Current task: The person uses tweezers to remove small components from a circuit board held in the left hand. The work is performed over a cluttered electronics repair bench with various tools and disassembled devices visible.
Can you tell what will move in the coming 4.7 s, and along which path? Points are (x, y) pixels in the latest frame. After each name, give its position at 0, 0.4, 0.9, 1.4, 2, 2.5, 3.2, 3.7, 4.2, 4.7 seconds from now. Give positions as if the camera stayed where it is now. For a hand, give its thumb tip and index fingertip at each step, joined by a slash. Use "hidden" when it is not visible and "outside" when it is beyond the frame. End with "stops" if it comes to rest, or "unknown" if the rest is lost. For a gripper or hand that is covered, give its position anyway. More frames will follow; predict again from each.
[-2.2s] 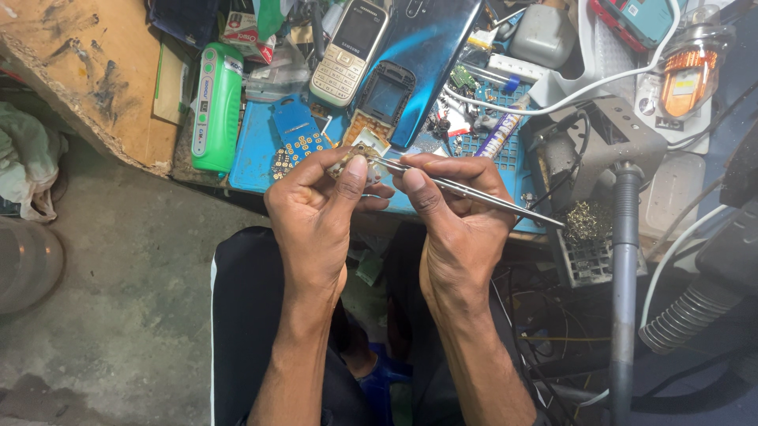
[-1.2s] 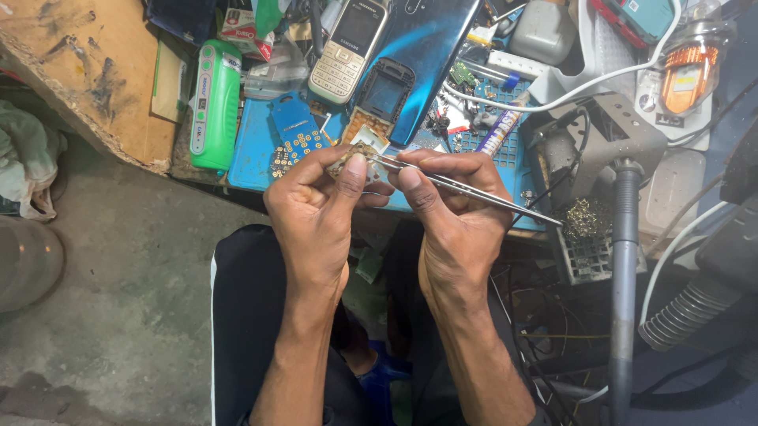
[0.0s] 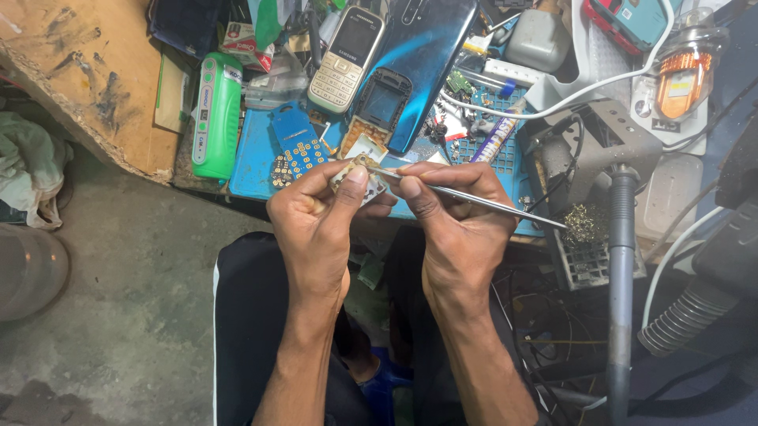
metal tweezers: (469, 198) (469, 196) (471, 195) (451, 199) (433, 201) (476, 195) (470, 193) stops
small white and yellow keypad circuit sheet: (359, 185) (361, 189) (358, 188) (302, 171) (308, 170) (346, 171) (357, 186) stops
left hand: (361, 169)/(370, 164) (360, 168)/(376, 170) (353, 172)/(372, 174) (293, 155)/(309, 161) (302, 156)/(317, 161) (347, 163)/(352, 150) (364, 174)/(370, 161) (361, 171)/(370, 165) stops
right hand: (406, 182)/(428, 178) (410, 184)/(434, 179) (417, 185)/(435, 184) (381, 191)/(397, 189) (373, 196)/(388, 189) (412, 178)/(436, 169) (411, 180)/(432, 172) stops

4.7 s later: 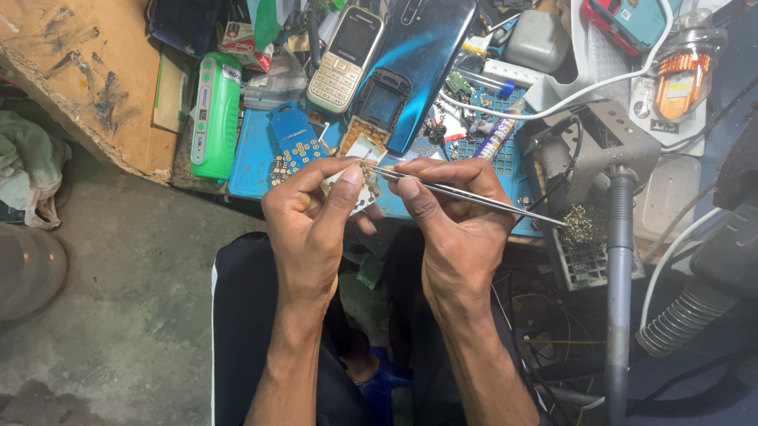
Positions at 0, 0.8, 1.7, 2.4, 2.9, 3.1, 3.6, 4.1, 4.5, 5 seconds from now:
metal tweezers: (467, 195) (466, 197) (465, 199) (466, 198) (473, 193) (465, 199) (441, 205) (431, 208) (472, 209) (462, 196)
small white and yellow keypad circuit sheet: (351, 188) (348, 187) (351, 190) (360, 195) (314, 180) (311, 179) (316, 179) (314, 172) (323, 171) (355, 179)
left hand: (356, 170)/(369, 165) (359, 169)/(366, 165) (362, 172)/(367, 169) (360, 172)/(377, 173) (307, 156)/(326, 160) (305, 158)/(321, 159) (311, 157)/(328, 163) (305, 154)/(324, 154) (325, 159)/(333, 148) (355, 171)/(374, 151)
right hand: (404, 184)/(429, 177) (404, 185)/(428, 178) (401, 184)/(423, 178) (412, 184)/(433, 182) (416, 179)/(431, 178) (398, 183)/(414, 184) (382, 190)/(393, 190) (377, 193)/(388, 188) (404, 184)/(423, 182) (412, 183)/(427, 177)

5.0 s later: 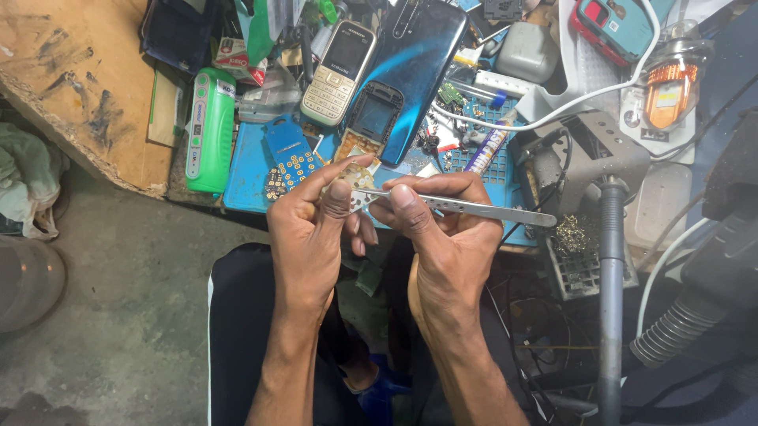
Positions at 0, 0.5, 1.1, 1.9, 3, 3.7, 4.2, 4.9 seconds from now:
metal tweezers: (455, 205) (465, 204) (469, 203) (463, 205) (458, 205) (463, 204) (454, 208) (420, 212)
small white and yellow keypad circuit sheet: (349, 188) (361, 180) (355, 184) (356, 188) (352, 189) (358, 191) (305, 172) (310, 174)
left hand: (348, 181)/(368, 160) (375, 190)/(372, 160) (353, 179)/(365, 176) (351, 180)/(364, 175) (352, 181)/(360, 175) (355, 179)/(373, 183) (291, 163)/(318, 180) (299, 167)/(322, 178)
right hand: (404, 192)/(420, 185) (415, 185)/(431, 182) (409, 191)/(435, 182) (404, 192)/(428, 183) (399, 193)/(420, 185) (408, 192)/(426, 187) (386, 197)/(403, 192) (365, 200)/(375, 194)

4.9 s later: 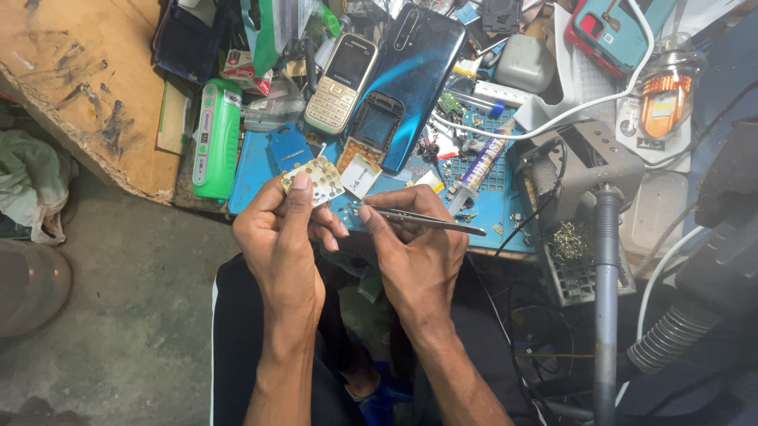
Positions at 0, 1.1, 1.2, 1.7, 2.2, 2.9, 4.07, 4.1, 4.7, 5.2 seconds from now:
metal tweezers: (419, 219) (449, 211) (446, 209) (454, 208) stops
small white and yellow keypad circuit sheet: (313, 182) (367, 193) (364, 190) (366, 190) (367, 182) (367, 196) (371, 202) stops
left hand: (302, 175)/(324, 186) (361, 192)/(365, 164) (353, 189)/(373, 166) (353, 206)/(371, 165) (357, 188)/(363, 191) (358, 194)/(366, 193) (363, 197)/(369, 187) (363, 197)/(370, 187) (352, 196)/(372, 202) (359, 196)/(374, 201)
right hand: (365, 207)/(376, 201) (403, 204)/(419, 197) (412, 201)/(426, 194) (419, 200)/(430, 196) (416, 200)/(431, 192) (408, 200)/(430, 193) (410, 202)/(427, 196) (411, 202)/(428, 196) stops

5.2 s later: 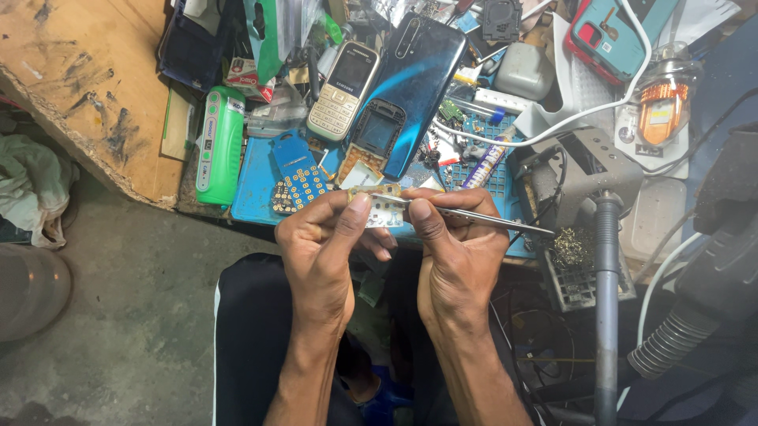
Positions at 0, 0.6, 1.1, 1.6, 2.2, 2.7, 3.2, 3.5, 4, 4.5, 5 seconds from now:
metal tweezers: (462, 213) (469, 219) (470, 216) (474, 215) (439, 221) (433, 223) (442, 220) (446, 218) (448, 217) (451, 218) (468, 216)
small white and yellow keypad circuit sheet: (377, 207) (375, 215) (378, 213) (319, 194) (324, 197) (329, 197) (332, 196) (335, 187) (349, 201) (346, 200) (356, 201)
left hand: (363, 200)/(378, 205) (354, 204)/(372, 212) (361, 202)/(378, 208) (305, 186)/(321, 192) (313, 188)/(328, 198) (317, 188)/(334, 198) (320, 187)/(337, 195) (325, 185)/(338, 192) (343, 191)/(354, 209) (340, 189)/(349, 212) (349, 193)/(349, 177)
right hand: (420, 207)/(438, 200) (413, 214)/(438, 209) (419, 211)/(444, 205) (412, 203)/(430, 201) (386, 215)/(396, 216) (382, 214)/(396, 209) (388, 211)/(400, 210) (389, 209)/(404, 208) (394, 205)/(407, 209) (399, 206)/(409, 209) (420, 199)/(429, 196)

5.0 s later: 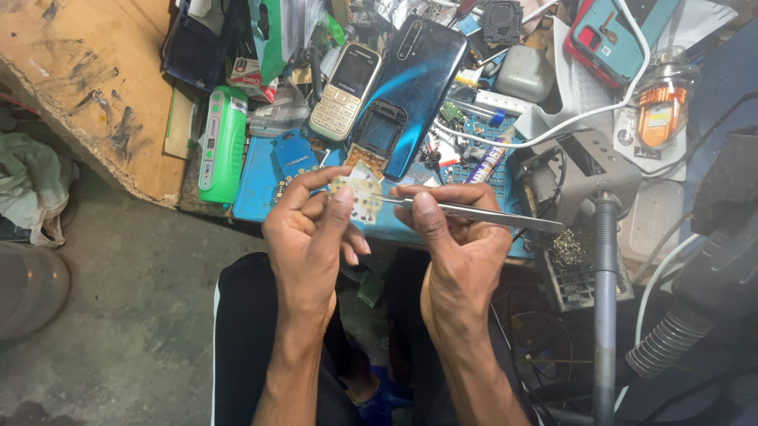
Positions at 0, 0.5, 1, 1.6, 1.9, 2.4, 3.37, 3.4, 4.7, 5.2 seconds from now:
metal tweezers: (469, 213) (469, 210) (470, 211) (464, 216) (459, 216) (463, 218) (461, 217) (461, 217) (464, 216) (451, 217)
small white and yellow keypad circuit sheet: (356, 198) (379, 208) (375, 202) (366, 195) (359, 200) (360, 201) (357, 204) (357, 204) (361, 210) (316, 196)
left hand: (350, 189)/(350, 174) (377, 205)/(361, 175) (368, 200)/(369, 171) (359, 191)/(373, 186) (352, 188)/(365, 185) (360, 190)/(365, 181) (355, 191)/(363, 186) (355, 191)/(362, 186) (353, 192)/(365, 189) (309, 178)/(322, 183)
right hand: (421, 196)/(430, 193) (429, 196)/(441, 190) (425, 197)/(436, 194) (409, 202)/(423, 194) (406, 205)/(416, 197) (408, 205)/(420, 195) (411, 203)/(417, 194) (411, 204)/(417, 193) (415, 205)/(426, 202) (395, 204)/(401, 201)

